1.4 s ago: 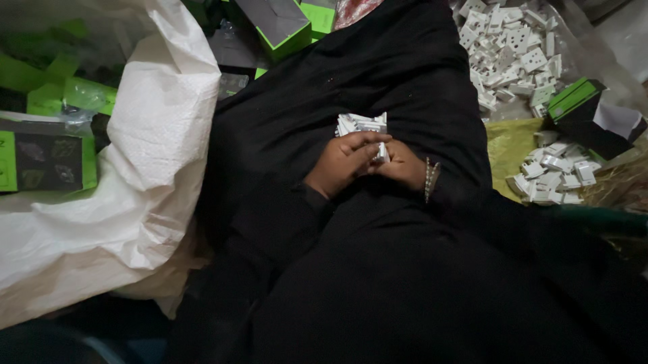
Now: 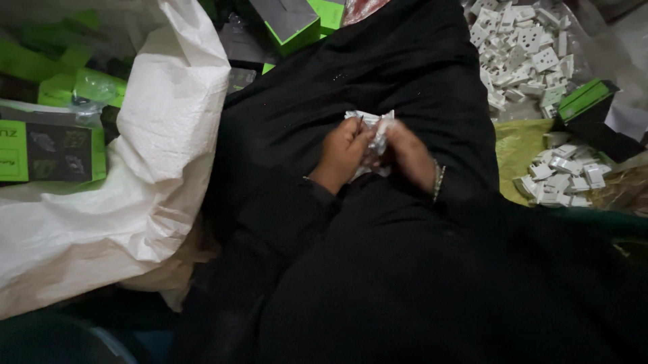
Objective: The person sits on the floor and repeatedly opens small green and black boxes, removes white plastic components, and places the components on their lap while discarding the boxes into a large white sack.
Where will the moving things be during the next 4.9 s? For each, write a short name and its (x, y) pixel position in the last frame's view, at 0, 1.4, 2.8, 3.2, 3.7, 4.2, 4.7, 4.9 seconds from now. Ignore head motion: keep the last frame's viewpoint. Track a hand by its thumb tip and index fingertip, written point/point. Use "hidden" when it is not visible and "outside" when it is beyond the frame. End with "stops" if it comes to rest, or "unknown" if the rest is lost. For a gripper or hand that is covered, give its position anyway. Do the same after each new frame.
white plastic switch component: (383, 131) (382, 130) (386, 136) (393, 130) (391, 123) (422, 111) hidden hidden
clear plastic wrapper: (373, 148) (374, 143) (370, 146) (372, 144) (368, 121) (370, 112) (360, 136) (359, 138)
left hand: (372, 134)/(372, 137) (373, 141)/(368, 139) (356, 136)/(357, 139) (360, 136)/(360, 136) (334, 115)/(336, 120) (333, 116)/(335, 118) (353, 126)/(356, 130) (357, 131)/(355, 135)
right hand: (393, 123)/(375, 125) (393, 124)/(385, 122) (383, 133)/(378, 135) (384, 137)/(386, 121) (395, 130)/(389, 112) (415, 117)/(428, 88) (365, 149)/(362, 142) (367, 147)/(361, 146)

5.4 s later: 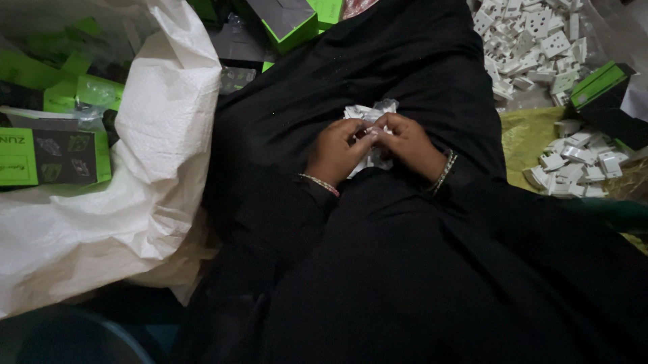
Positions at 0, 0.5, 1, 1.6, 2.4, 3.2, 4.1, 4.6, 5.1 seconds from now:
clear plastic wrapper: (373, 131) (372, 121) (356, 130) hidden hidden hidden hidden hidden hidden
white plastic switch component: hidden hidden hidden hidden hidden hidden (390, 116) (394, 130) (395, 131)
clear plastic wrapper: hidden hidden hidden hidden hidden hidden (390, 121) (394, 134) (395, 136)
left hand: (370, 135)/(365, 131) (368, 138)/(356, 113) (344, 133)/(344, 116) (165, 113)/(161, 95) (293, 153)/(291, 127) (358, 128)/(355, 120) (364, 114)/(364, 113) (397, 152)/(361, 130) (399, 152)/(373, 149)
right hand: (374, 133)/(372, 136) (383, 120)/(379, 122) (384, 121)/(375, 119) (381, 132)/(379, 103) (525, 49)/(563, 16) (382, 121)/(378, 101) (399, 102)/(386, 98) (392, 107)/(382, 111) (390, 109)/(387, 112)

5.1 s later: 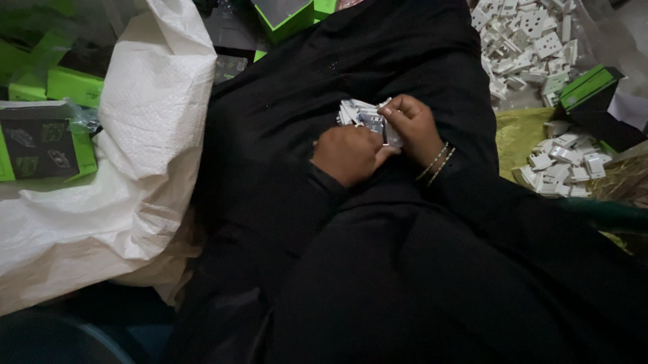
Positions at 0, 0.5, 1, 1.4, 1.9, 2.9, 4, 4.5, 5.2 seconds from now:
white plastic switch component: (392, 131) (392, 131) (383, 127) (381, 141) (372, 124) hidden (379, 113) (394, 108) (368, 122)
clear plastic wrapper: (392, 136) (391, 135) (381, 130) (379, 144) (386, 136) (401, 119) (368, 120) (386, 115) (382, 130)
left hand: (396, 154)/(369, 149) (399, 151)/(376, 145) (388, 134)/(370, 115) (389, 145)/(389, 108) (369, 123)/(368, 92) (338, 104)/(357, 106) (361, 122)/(361, 125) (374, 133)/(377, 128) (373, 131)/(367, 119)
right hand: (387, 109)/(384, 112) (400, 99)/(389, 120) (394, 101)/(382, 118) (383, 127)/(374, 139) (379, 123)/(365, 112) (382, 145)/(386, 131) (380, 120)/(366, 113) (409, 98)/(389, 97) (389, 110)/(379, 111)

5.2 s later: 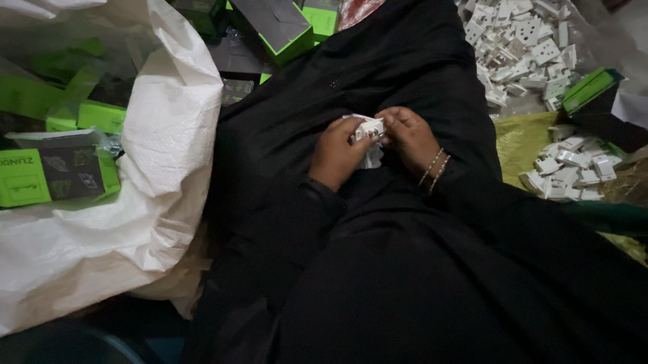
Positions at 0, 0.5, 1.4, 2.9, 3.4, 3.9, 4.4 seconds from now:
white plastic switch component: (369, 128) (355, 122) (366, 105) stops
clear plastic wrapper: (383, 135) (390, 108) (184, 135) hidden (79, 168) stops
wrapped white plastic component: hidden hidden hidden (370, 119) (371, 122) (372, 126) (389, 137)
left hand: (372, 137)/(366, 126) (359, 132)/(349, 126) (142, 118)/(118, 109) outside (357, 145)/(357, 133) (367, 134)/(364, 116) (388, 159)/(358, 147)
right hand: (389, 116)/(379, 118) (408, 103)/(398, 101) (399, 97)/(377, 99) (386, 108)/(383, 97) (374, 132)/(367, 117) (378, 129)/(368, 110) (386, 115)/(384, 117)

